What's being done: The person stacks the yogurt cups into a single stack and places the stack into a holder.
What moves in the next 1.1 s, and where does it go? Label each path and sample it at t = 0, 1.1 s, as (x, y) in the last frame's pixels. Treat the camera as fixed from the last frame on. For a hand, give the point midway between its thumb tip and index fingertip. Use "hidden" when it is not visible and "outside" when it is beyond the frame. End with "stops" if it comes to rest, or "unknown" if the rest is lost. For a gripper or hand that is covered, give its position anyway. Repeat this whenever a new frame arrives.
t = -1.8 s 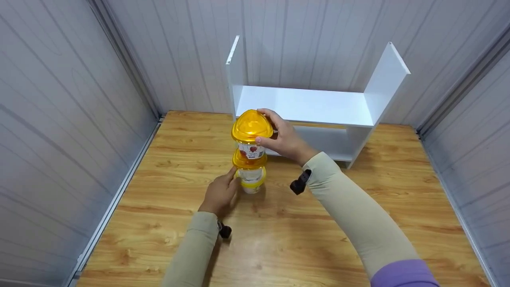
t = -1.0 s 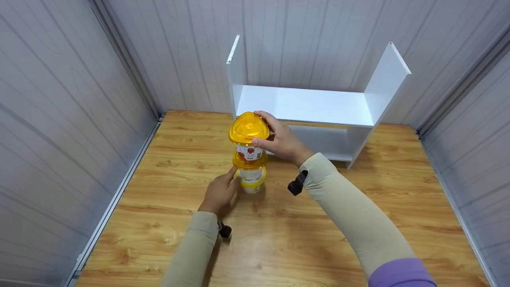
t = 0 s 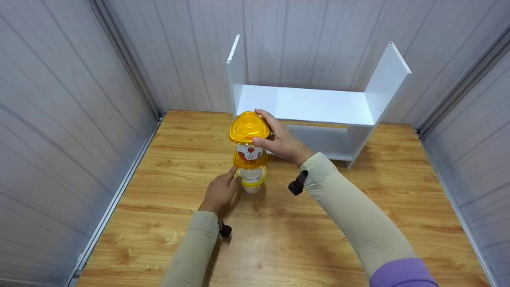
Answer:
right hand: (250, 124) (291, 119)

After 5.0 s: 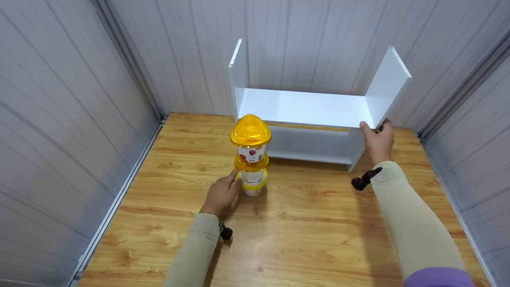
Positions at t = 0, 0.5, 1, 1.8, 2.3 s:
left hand: (237, 171) (238, 171) (237, 169) (245, 172) (247, 174)

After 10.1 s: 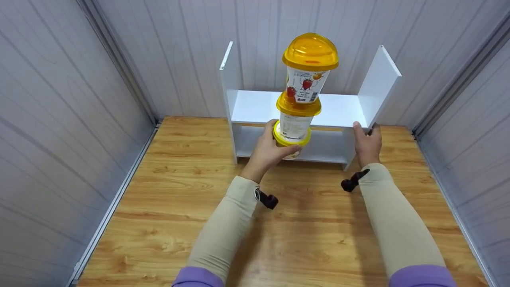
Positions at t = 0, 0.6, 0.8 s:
strawberry yogurt cup with orange dome lid: (308, 69) (310, 56) (310, 54)
white yogurt cup with orange lid: (297, 116) (298, 106) (298, 106)

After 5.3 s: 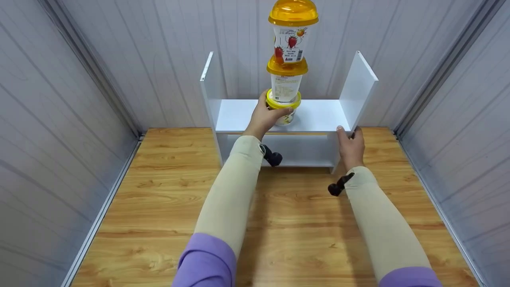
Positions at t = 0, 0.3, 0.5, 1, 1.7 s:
left hand: (280, 97) (281, 97) (281, 97) (277, 97) (266, 104)

